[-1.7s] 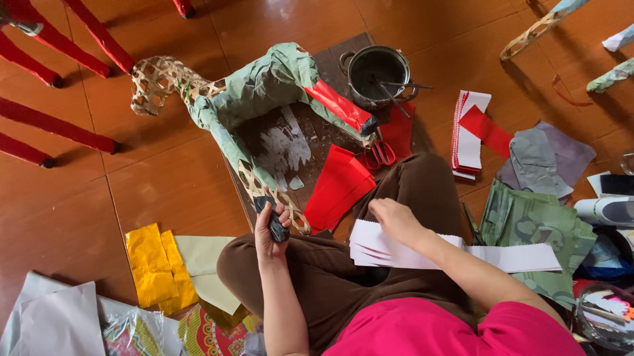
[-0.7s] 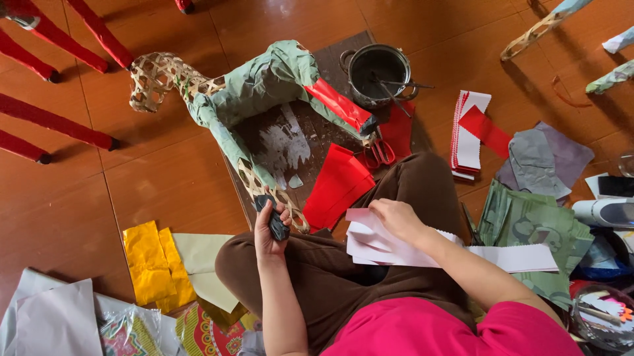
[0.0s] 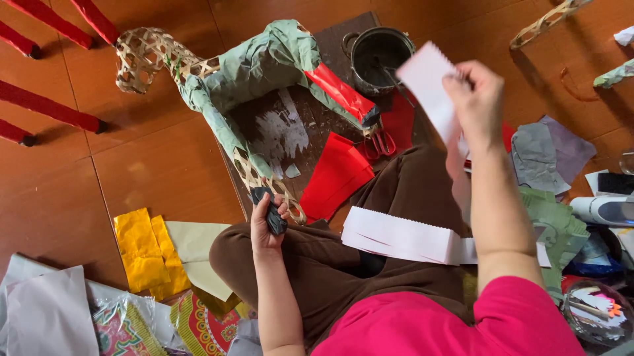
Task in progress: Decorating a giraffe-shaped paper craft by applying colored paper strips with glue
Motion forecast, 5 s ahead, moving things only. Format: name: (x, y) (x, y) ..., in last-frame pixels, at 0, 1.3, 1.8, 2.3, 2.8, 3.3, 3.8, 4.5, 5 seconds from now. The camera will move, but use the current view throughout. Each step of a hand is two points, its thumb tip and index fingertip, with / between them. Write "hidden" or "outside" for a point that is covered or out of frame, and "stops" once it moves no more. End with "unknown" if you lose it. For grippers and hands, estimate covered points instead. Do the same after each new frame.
paper-covered bamboo animal figure: (248, 67) (249, 67) (260, 65) (252, 64) (248, 83) (248, 83) (248, 83) (248, 83) (245, 58)
red paper strip with white back: (451, 133) (440, 141) (329, 180) (317, 186) (313, 192) (311, 174) (303, 181) (310, 172) (331, 174)
left hand: (267, 197)/(264, 178) (260, 182)/(269, 183) (246, 186)/(269, 182) (225, 217)/(251, 201) (272, 199)/(264, 200) (258, 203)/(266, 200) (264, 213)/(261, 200) (291, 194)/(270, 188) (274, 183)/(270, 179)
right hand: (448, 80)/(446, 78) (367, 99)/(358, 78) (279, 204)/(263, 193) (274, 210)/(259, 202) (296, 219)/(309, 233) (286, 188)/(308, 209) (290, 193)/(309, 213) (292, 198)/(287, 185) (265, 186)/(268, 177)

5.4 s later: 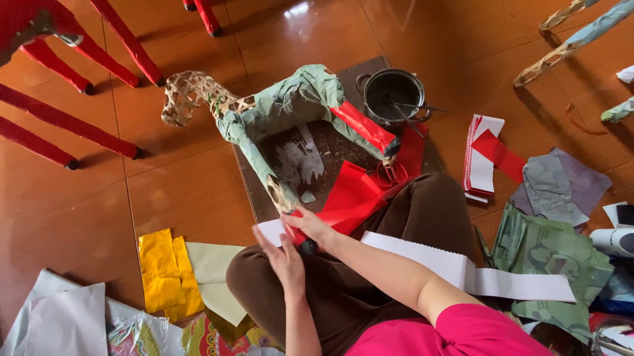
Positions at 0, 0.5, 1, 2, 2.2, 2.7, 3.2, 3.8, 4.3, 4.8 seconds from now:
paper-covered bamboo animal figure: (280, 105) (277, 112) (275, 112) (277, 115) (278, 112) (275, 119) (278, 118) (279, 117) (281, 117) (272, 122)
red paper strip with white back: (332, 218) (258, 165) (310, 181) (307, 199) (301, 206) (279, 177) (292, 195) (295, 202) (310, 203) (287, 216)
left hand: (281, 233)/(252, 225) (303, 188)/(291, 164) (291, 220)/(286, 219) (303, 221)/(284, 211) (286, 219)/(239, 223) (304, 198)/(266, 173) (289, 221)/(284, 217) (298, 218)/(283, 210) (305, 218)/(288, 214) (300, 217)/(270, 204)
right hand: (280, 217)/(292, 204) (296, 210)/(286, 214) (297, 209)/(294, 217) (276, 221)/(279, 221) (265, 218)/(280, 205) (286, 221)/(286, 220) (313, 180)/(306, 172) (291, 222)/(298, 228) (295, 230)/(288, 222) (274, 209)/(280, 210)

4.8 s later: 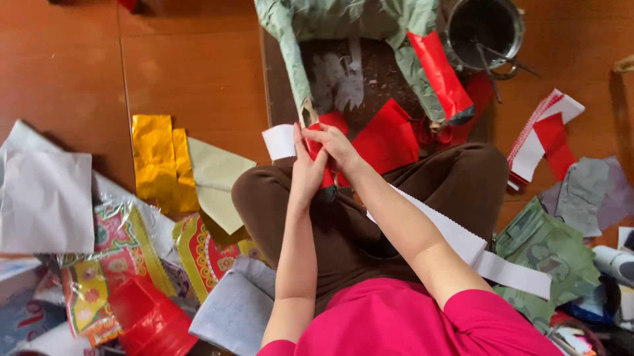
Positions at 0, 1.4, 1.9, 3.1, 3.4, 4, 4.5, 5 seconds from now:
paper-covered bamboo animal figure: (342, 15) (331, 26) (338, 22) (344, 18) (343, 14) (339, 13) (338, 21) (336, 21)
red paper strip with white back: (312, 140) (317, 130) (272, 118) (312, 141) (307, 131) (305, 133) stops
thin glue brush: (489, 74) (489, 74) (489, 74) (489, 74) (489, 74) (489, 74) (474, 66) (449, 91)
left hand: (328, 147)/(296, 122) (318, 144)/(296, 124) (267, 103)/(235, 84) (331, 147)/(313, 111) (325, 123)/(298, 122) (284, 96)/(268, 76) (277, 96)/(280, 85) (277, 96)/(280, 84)
right hand: (298, 128)/(304, 131) (312, 143)/(308, 128) (290, 121)/(299, 97) (291, 101)/(292, 106) (288, 93)/(289, 95) (444, 54)/(437, 62) (483, 100)/(475, 80) (448, 107)/(448, 99)

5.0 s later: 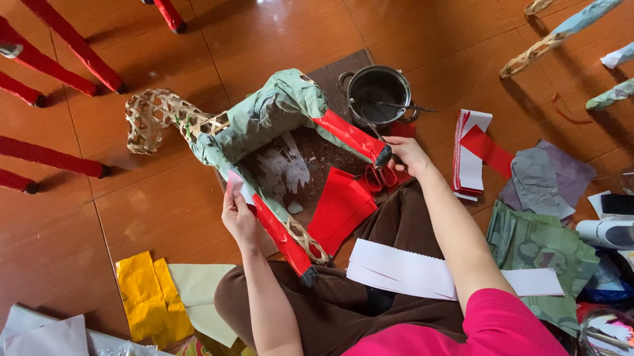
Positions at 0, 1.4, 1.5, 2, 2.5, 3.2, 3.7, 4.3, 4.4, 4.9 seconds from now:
paper-covered bamboo animal figure: (260, 119) (263, 112) (264, 111) (264, 112) (265, 118) (267, 118) (267, 115) (268, 114) (265, 113) (261, 104)
red paper strip with white back: (266, 216) (278, 205) (279, 204) (279, 205) (273, 211) (271, 200) (274, 196) (290, 221) (288, 220) (275, 207)
thin glue brush: (376, 133) (262, 198) (253, 205) (260, 177) (382, 109) (398, 114) stops
left hand: (232, 192)/(231, 181) (263, 201)/(235, 178) (262, 202)/(235, 180) (261, 202)/(232, 177) (249, 197)/(222, 180) (231, 195)/(233, 179) (270, 184)/(254, 184) (275, 191)/(242, 186) (275, 190)/(240, 189) (228, 184)/(244, 179)
right hand: (383, 145)/(381, 138) (301, 192)/(289, 190) (300, 201)/(286, 199) (302, 179)/(287, 174) (386, 114)/(385, 108) (264, 192)/(270, 196) (271, 186)/(276, 191) (247, 180)/(259, 187) (245, 178)/(252, 183) (266, 203)/(261, 195)

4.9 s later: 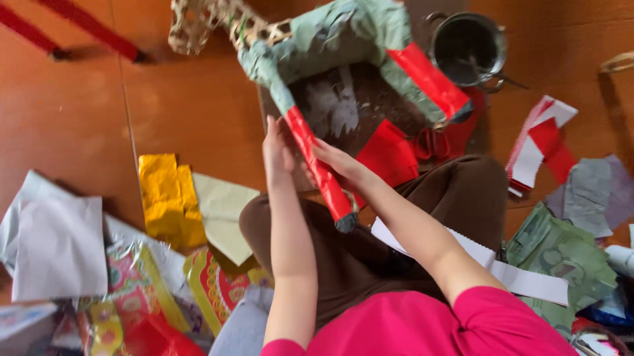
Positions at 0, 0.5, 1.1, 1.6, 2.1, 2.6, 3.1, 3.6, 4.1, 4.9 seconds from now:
paper-covered bamboo animal figure: (325, 40) (312, 45) (326, 36) outside (284, 46) (275, 39) stops
red paper strip with white back: (313, 153) (308, 162) (297, 122) (353, 120) (348, 137) (337, 131) (333, 119) stops
black paper sheet: outside outside outside outside outside outside outside outside (406, 189) (370, 175)
left hand: (269, 117)/(286, 117) (282, 101)/(284, 112) (290, 123)/(285, 124) (263, 152)/(270, 126) (316, 109)/(313, 105) (276, 110)/(295, 101) (268, 153)/(270, 150) (280, 155)/(288, 165) (373, 192)/(368, 154) (343, 160)/(347, 162)
right hand: (308, 146)/(302, 137) (314, 195)/(310, 174) (304, 150)/(301, 147) (374, 173)/(373, 163) (349, 183)/(354, 185) (423, 170)/(419, 176) (604, 213)/(627, 218) (610, 206)/outside (410, 174)/(404, 165) (382, 170)/(382, 158)

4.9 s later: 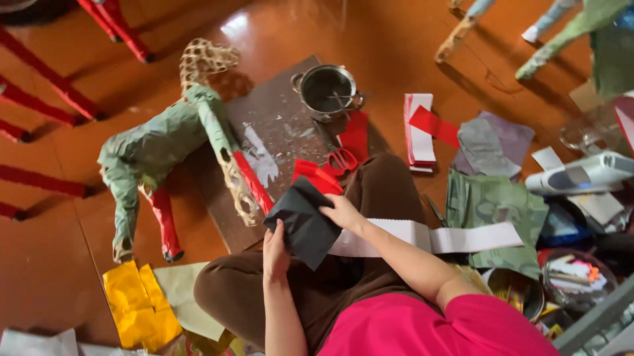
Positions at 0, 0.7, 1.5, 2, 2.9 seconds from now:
paper-covered bamboo animal figure: (161, 138) (161, 138) (161, 138) (161, 138) (185, 188)
black paper sheet: (305, 222) (297, 224) (254, 224) (259, 216) (284, 220)
left hand: (279, 218)/(285, 217) (266, 234)/(278, 230) (269, 228)/(252, 223) (269, 212)/(259, 211) (274, 198)/(249, 189)
right hand: (318, 211)/(314, 200) (317, 212)/(316, 203) (261, 207)/(261, 208) (262, 206)/(257, 198) (270, 200)/(273, 198)

